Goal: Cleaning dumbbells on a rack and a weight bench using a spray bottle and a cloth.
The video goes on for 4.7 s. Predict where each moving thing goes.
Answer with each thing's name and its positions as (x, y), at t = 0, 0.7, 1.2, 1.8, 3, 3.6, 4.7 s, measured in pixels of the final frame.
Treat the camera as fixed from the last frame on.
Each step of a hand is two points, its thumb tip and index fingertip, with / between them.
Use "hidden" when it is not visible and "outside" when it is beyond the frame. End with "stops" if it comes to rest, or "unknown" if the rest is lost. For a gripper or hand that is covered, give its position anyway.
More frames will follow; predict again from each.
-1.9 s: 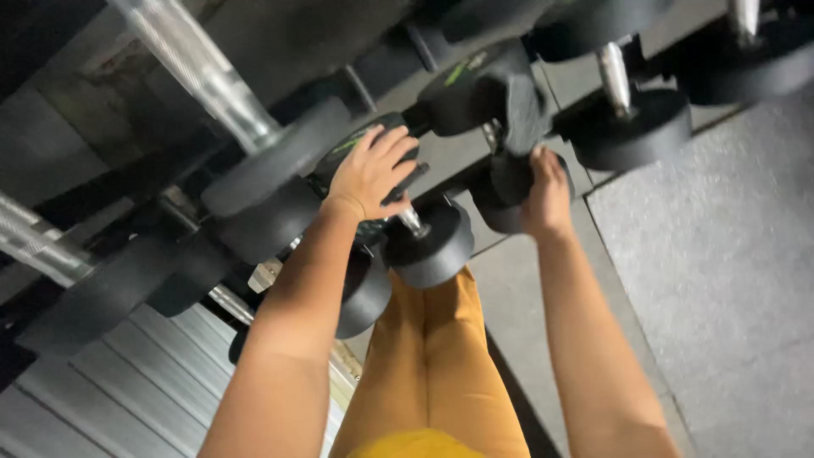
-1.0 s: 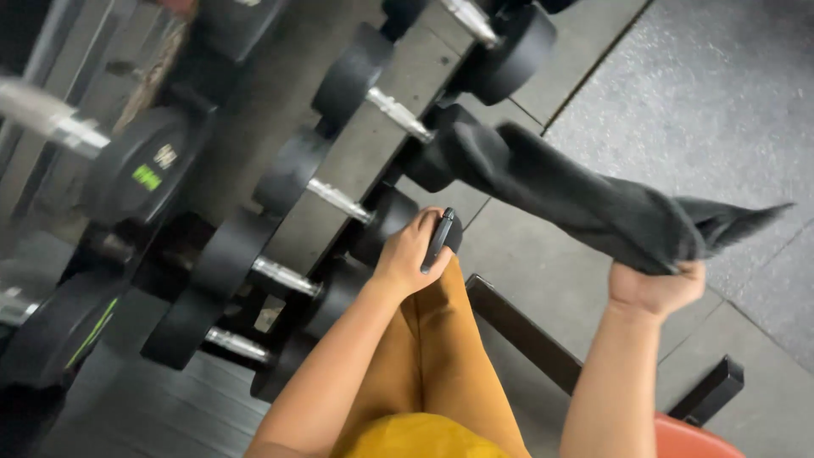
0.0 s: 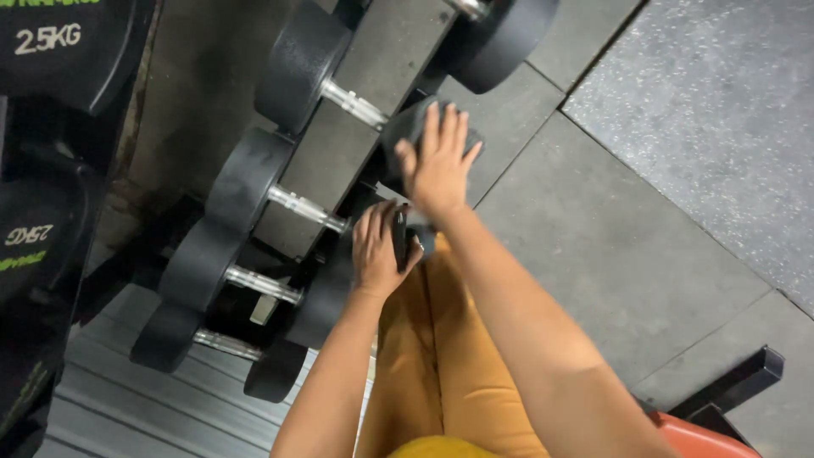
dark gray cloth: (430, 137) (420, 142) (438, 118) (429, 107) (425, 148) (449, 188) (475, 151)
left hand: (420, 238)/(402, 205) (415, 251)/(406, 216) (412, 251)/(408, 219) (407, 250)/(406, 219) (408, 257)/(406, 222) (412, 249)/(402, 220) (409, 249)/(404, 218)
right hand: (399, 146)/(432, 108) (402, 184)/(401, 140) (442, 102)/(447, 97) (420, 123)/(432, 97) (417, 216)/(393, 200) (465, 193)/(471, 164) (477, 149)/(449, 139)

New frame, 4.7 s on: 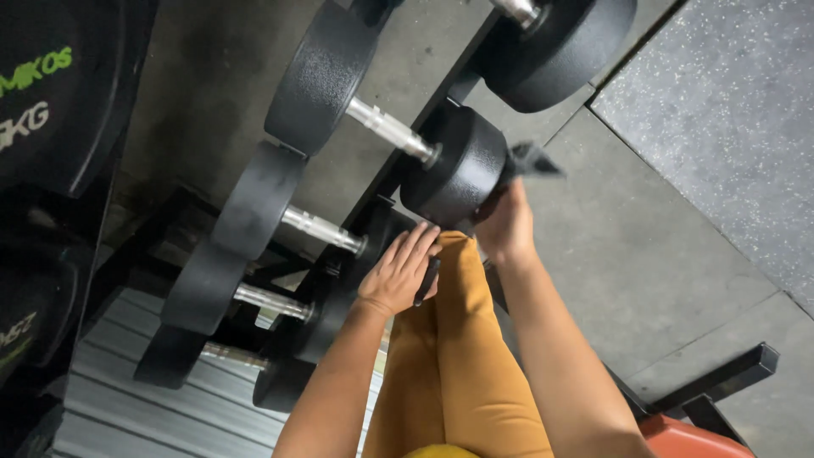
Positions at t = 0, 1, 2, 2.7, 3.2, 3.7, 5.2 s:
dark gray cloth: (515, 172) (461, 148) (456, 157) (474, 206) (514, 291) (361, 432) outside
black spray bottle: (426, 280) (425, 280) (426, 282) (430, 284) (434, 315) (376, 439) outside
left hand: (436, 276)/(430, 242) (434, 274)/(431, 237) (434, 279)/(433, 241) (432, 279)/(431, 244) (438, 325)/(430, 294) (391, 441)/(382, 416) outside
right hand: (517, 171)/(485, 156) (437, 190)/(442, 152) (470, 114)/(490, 97) (478, 183)/(437, 177) (561, 297)/(525, 274) (370, 456)/(387, 416) outside

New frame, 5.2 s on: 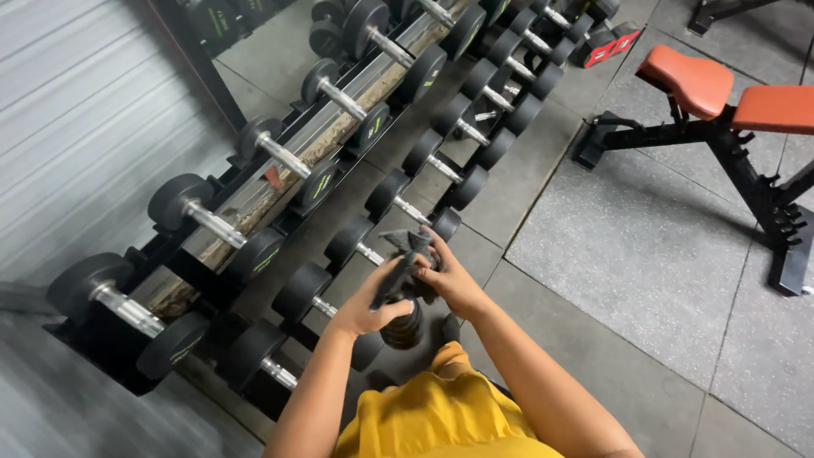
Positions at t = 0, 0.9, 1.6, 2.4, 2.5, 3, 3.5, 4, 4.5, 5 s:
dark gray cloth: (415, 258) (445, 240) (440, 229) (433, 276) (434, 274) (435, 255) (443, 248) (448, 247) (453, 248) (430, 261)
black spray bottle: (398, 305) (382, 275) (386, 297) (373, 276) (372, 281) (359, 285) (359, 290) (374, 298) (356, 292) (346, 298)
left hand: (408, 305)/(420, 267) (385, 269)/(394, 227) (384, 296)/(398, 251) (378, 267)/(389, 233) (379, 272)/(389, 240) (372, 276)/(380, 243) (364, 282)/(374, 246) (380, 294)/(388, 256) (369, 280)/(377, 242) (368, 271)/(344, 204)
right hand: (413, 264)/(421, 229) (475, 251)/(460, 245) (462, 207)/(440, 209) (478, 270)/(467, 248) (486, 267)/(479, 238) (477, 233)/(452, 213) (483, 217)/(460, 198) (478, 213)/(456, 192) (498, 216)/(481, 200) (481, 239)/(474, 226)

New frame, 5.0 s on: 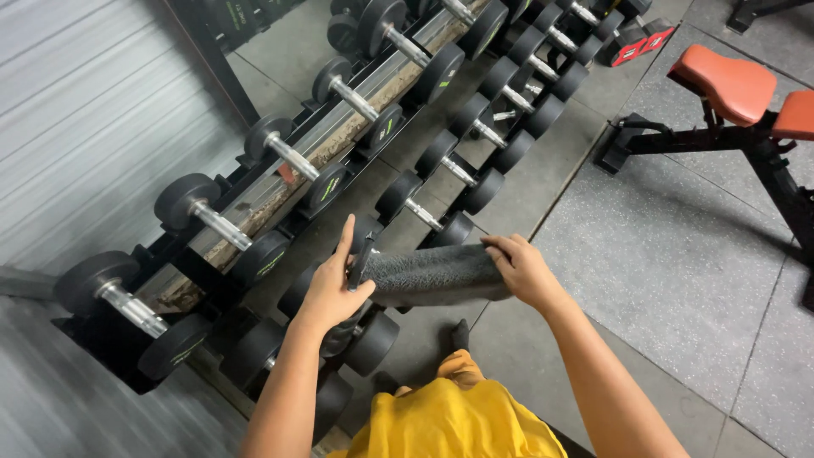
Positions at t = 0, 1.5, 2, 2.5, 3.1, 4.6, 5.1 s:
dark gray cloth: (435, 275) (442, 264) (398, 269) (385, 285) (464, 287) (413, 268) (421, 275)
black spray bottle: (346, 312) (339, 331) (355, 321) (387, 324) (353, 334) (374, 282) (369, 292)
left hand: (370, 284)/(347, 213) (366, 322)/(377, 283) (373, 296)/(372, 256) (393, 341)/(399, 299) (364, 343)/(360, 304) (384, 287)/(373, 258) (381, 294)/(367, 266)
right hand: (491, 253)/(484, 239) (476, 225)/(474, 226) (417, 254)/(419, 256) (403, 271)/(400, 279) (495, 275)/(481, 265) (404, 298)/(402, 277) (410, 273)/(418, 269)

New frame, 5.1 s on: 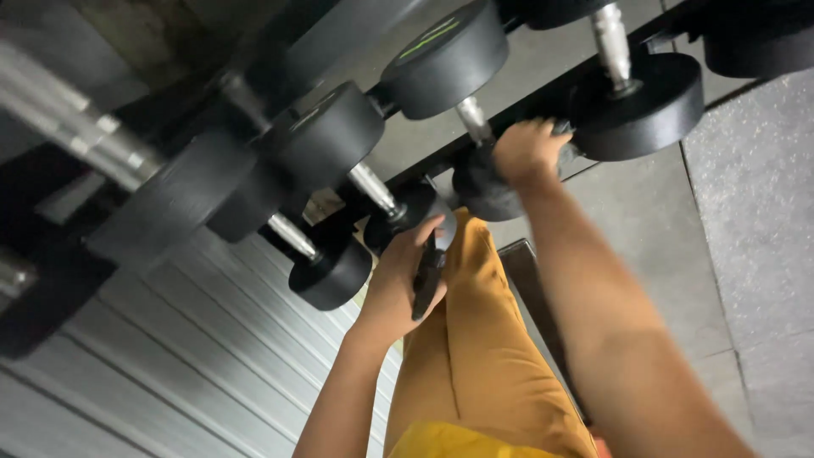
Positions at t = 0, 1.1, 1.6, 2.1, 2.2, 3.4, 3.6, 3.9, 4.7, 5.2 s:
dark gray cloth: (528, 150) (484, 166) (568, 124) (470, 53) (478, 51) (411, 107) (415, 104) (489, 76) (433, 278) (381, 335)
black spray bottle: (426, 276) (415, 269) (430, 216) (409, 188) (394, 196) (338, 184) (332, 192) (342, 193) (381, 322) (356, 345)
left hand: (445, 278)/(439, 218) (434, 270)/(428, 213) (439, 224)/(427, 174) (419, 202)/(399, 160) (406, 212)/(387, 162) (351, 187)/(333, 135) (351, 201)/(331, 145) (359, 200)/(341, 146) (399, 330)/(381, 279) (370, 355)/(356, 314)
right hand: (510, 143)/(527, 131) (469, 218)/(457, 194) (620, 126)/(612, 102) (407, 102)/(438, 27) (406, 81)/(448, 32) (377, 79)/(387, 86) (433, 60)/(432, 37) (492, 11)/(487, 13) (470, 256)/(427, 250) (405, 340)/(387, 295)

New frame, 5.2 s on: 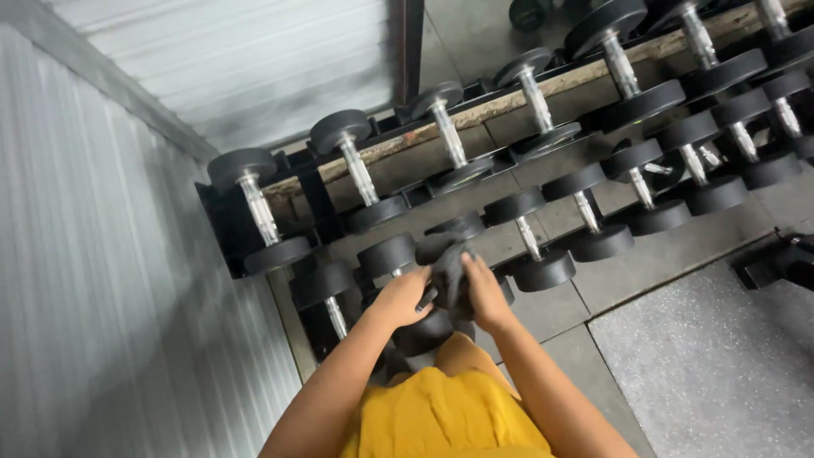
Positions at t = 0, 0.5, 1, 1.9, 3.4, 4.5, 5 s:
dark gray cloth: (450, 270) (513, 153) (464, 167) (469, 188) (439, 134) (418, 102) (431, 98)
black spray bottle: (426, 299) (460, 222) (459, 210) (445, 209) (421, 207) stops
left hand: (432, 305)/(431, 278) (461, 233)/(467, 192) (463, 221)/(459, 187) (452, 222)/(451, 186) (430, 200)/(435, 169) (433, 202)/(432, 171) (430, 199)/(428, 170)
right hand: (466, 256)/(454, 255) (505, 167)/(511, 149) (467, 145)/(462, 151) (474, 179)/(457, 181) (426, 139)/(460, 120) (407, 112)/(433, 73) (434, 79)/(436, 87)

